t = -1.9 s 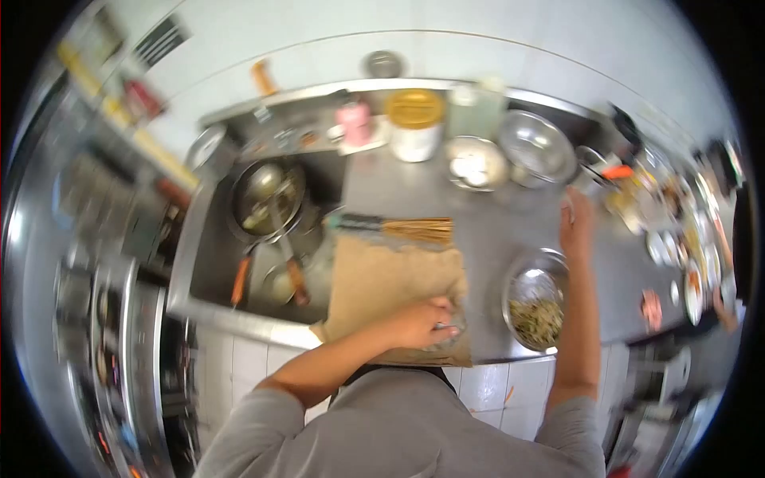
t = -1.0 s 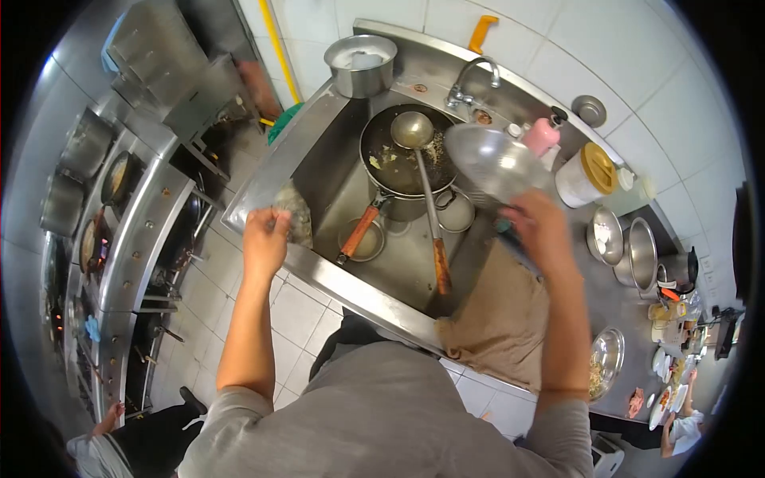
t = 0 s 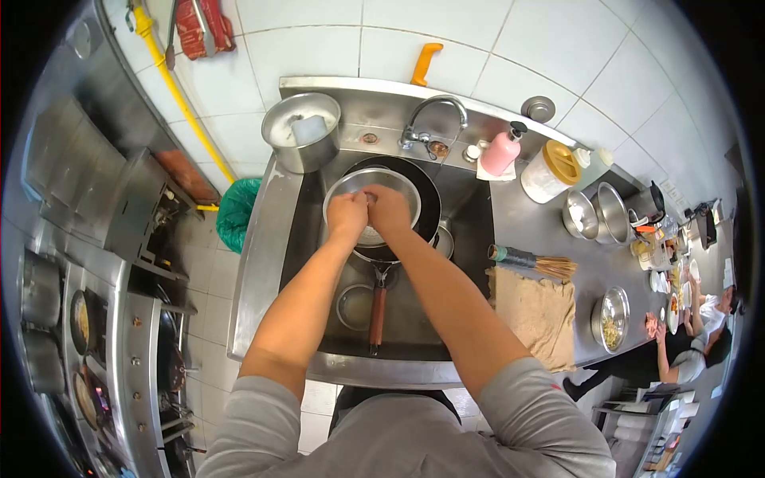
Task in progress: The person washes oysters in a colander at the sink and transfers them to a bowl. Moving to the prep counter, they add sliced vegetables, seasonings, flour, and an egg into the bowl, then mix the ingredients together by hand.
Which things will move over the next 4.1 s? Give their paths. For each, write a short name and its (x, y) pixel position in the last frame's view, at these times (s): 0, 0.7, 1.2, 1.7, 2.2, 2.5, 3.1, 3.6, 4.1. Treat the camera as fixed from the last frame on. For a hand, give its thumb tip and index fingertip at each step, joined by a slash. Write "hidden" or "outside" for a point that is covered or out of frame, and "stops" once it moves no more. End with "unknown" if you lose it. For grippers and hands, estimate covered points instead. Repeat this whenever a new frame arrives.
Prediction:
steel colander: (373, 206) (373, 206) (373, 206) (373, 206) (379, 212) (380, 218) (318, 243) (305, 254) (303, 207)
clear plastic bag: (369, 215) (362, 218) (373, 221) (368, 219) (361, 231) (353, 238) (310, 225) (269, 224) (240, 141)
shucked oysters: hidden hidden (376, 227) (370, 223) (377, 226) (381, 232) (323, 264) (296, 267) (303, 217)
left hand: (362, 189)/(362, 202) (350, 203)/(350, 210) (356, 212)/(356, 216) (350, 213)/(348, 224) (362, 207)/(352, 205) (352, 225)/(349, 222) (290, 197)/(285, 189) (249, 199)/(251, 188) (203, 131)/(204, 116)
right hand: (368, 195)/(364, 187) (360, 197)/(368, 190) (377, 198)/(378, 194) (384, 197)/(385, 194) (407, 225)/(411, 224) (405, 240)/(403, 239) (341, 259)/(338, 258) (328, 268)/(327, 272) (334, 234)/(329, 239)

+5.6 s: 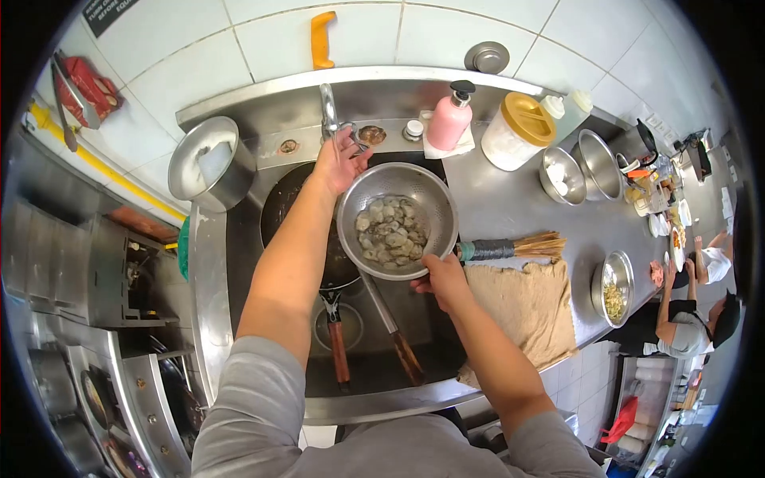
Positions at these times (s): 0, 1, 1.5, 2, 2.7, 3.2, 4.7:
steel colander: (397, 221) (350, 162) (350, 163) (353, 172) (440, 306) (451, 335) (443, 348)
shucked oysters: (390, 232) (362, 197) (352, 192) (368, 187) (439, 324) (452, 350) (441, 368)
metal ladle with wooden handle: (380, 305) (380, 305) (380, 305) (380, 305) (380, 305) (348, 309) (317, 323)
left hand: (346, 125)/(355, 135) (346, 192)/(345, 172) (336, 174)/(349, 159) (364, 225)/(377, 197) (425, 306)/(432, 290) (361, 368)/(344, 343) (452, 348)/(436, 331)
right hand: (425, 255)/(423, 245) (378, 202)/(375, 192) (378, 202)/(371, 198) (381, 214)/(375, 206) (466, 345)/(458, 334) (477, 371)/(468, 361) (470, 381)/(462, 366)

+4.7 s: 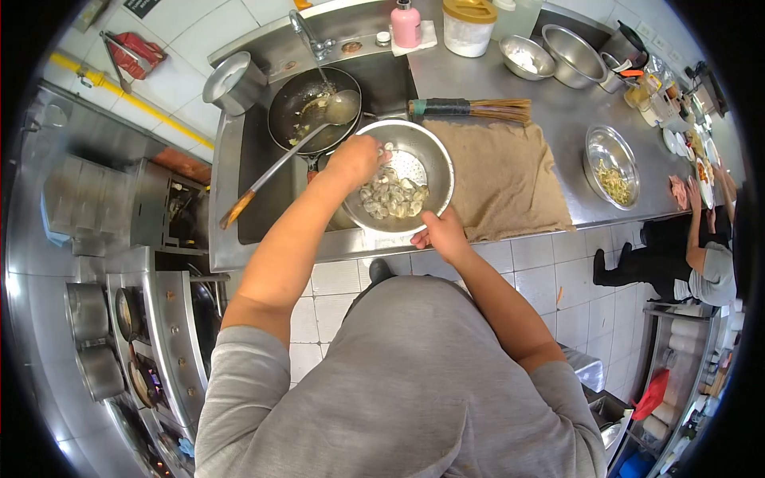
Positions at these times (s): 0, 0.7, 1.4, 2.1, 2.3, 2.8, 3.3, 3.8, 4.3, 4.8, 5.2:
shucked oysters: (393, 195) (403, 199) (404, 197) (399, 195) (397, 195) (397, 193) (397, 187) (394, 188) (399, 197) (401, 203) (408, 204)
left hand: (389, 158)/(378, 149) (398, 194)/(398, 177) (401, 186)/(413, 170) (390, 168)/(388, 162) (392, 157)/(387, 156) (324, 151)/(325, 146) (317, 43)/(322, 44) (309, 26)/(303, 41) (417, 184)/(420, 169) (395, 200)/(399, 190) (411, 200)/(417, 187)

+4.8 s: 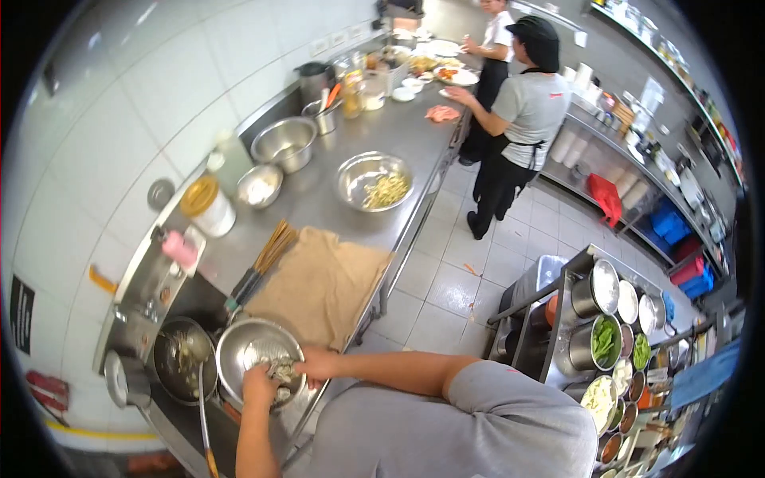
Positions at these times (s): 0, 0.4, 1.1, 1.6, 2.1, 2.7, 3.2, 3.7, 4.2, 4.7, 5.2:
left hand: (274, 377)/(270, 369) (279, 370)/(274, 358) (275, 374)/(274, 365) (257, 365)/(256, 363) (283, 387)/(276, 373) (297, 366)/(286, 354) (241, 365)/(238, 353) (238, 367)/(238, 364) (239, 368)/(241, 368) (267, 377)/(266, 367) (243, 373)/(244, 369)

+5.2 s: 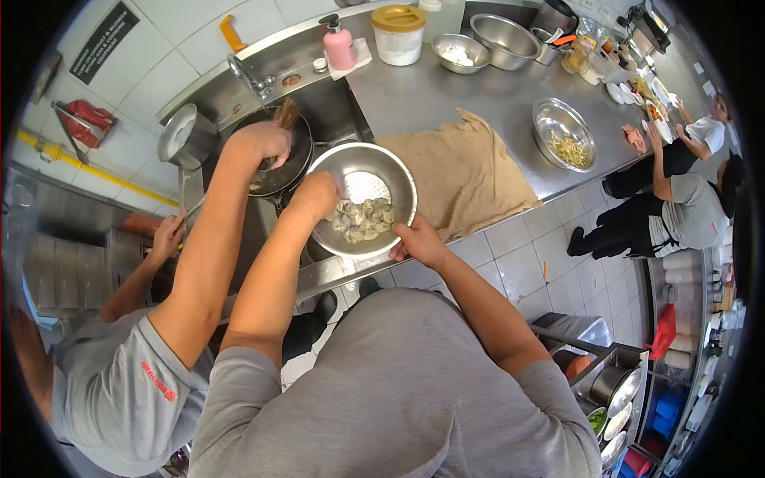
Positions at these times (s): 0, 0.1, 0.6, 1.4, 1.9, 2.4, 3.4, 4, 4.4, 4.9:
shucked oysters: (362, 220) (362, 219) (365, 219) (380, 211) (370, 226) (358, 219) (357, 218) (359, 208) (365, 213) (361, 206)
left hand: (334, 196)/(338, 193) (332, 193)/(334, 192) (345, 190)/(349, 189) (381, 203)/(383, 185) (370, 221)/(369, 205) (343, 179)/(340, 175) (344, 178)/(351, 175) (364, 228)/(364, 224) (358, 206)/(358, 205) (358, 220)/(360, 221)

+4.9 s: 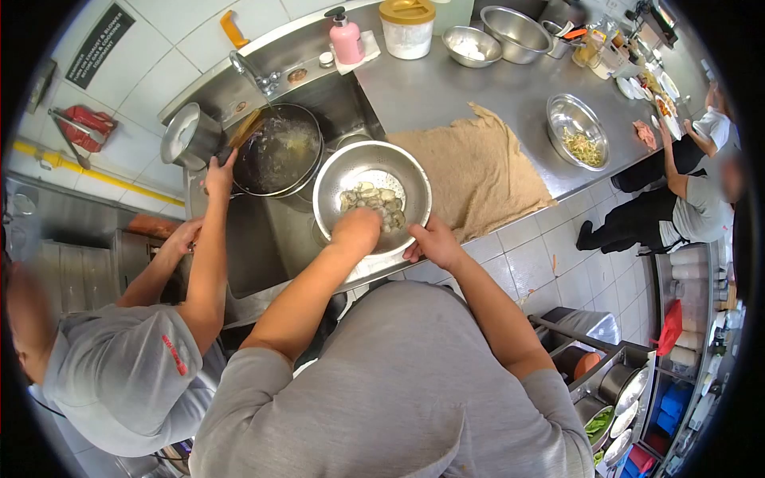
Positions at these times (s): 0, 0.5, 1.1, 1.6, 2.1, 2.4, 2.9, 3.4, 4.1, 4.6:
steel colander: (372, 200) (372, 198) (374, 198) (379, 153) (385, 165) (381, 163) (378, 167) (382, 177) (360, 103) (490, 12)
shucked oysters: (374, 207) (370, 211) (375, 208) (361, 164) (385, 190) (380, 187) (383, 194) (373, 193) (380, 122) (489, 27)
left hand: (372, 221)/(373, 222) (283, 72)/(290, 72) (275, 72)/(281, 71) (399, 174)/(396, 160) (370, 175)/(375, 162) (372, 169)/(376, 155) (362, 175)/(367, 165) (334, 166)/(327, 144) (362, 143)/(367, 142) (477, 35)/(475, 39)
right hand: (410, 224)/(405, 222) (410, 222)/(408, 217) (411, 225)/(409, 221) (412, 184)/(404, 184) (416, 195)/(411, 190) (414, 194)/(409, 189) (410, 200)/(404, 196) (414, 212)/(409, 213) (593, 227)/(583, 220) (608, 167)/(591, 174)

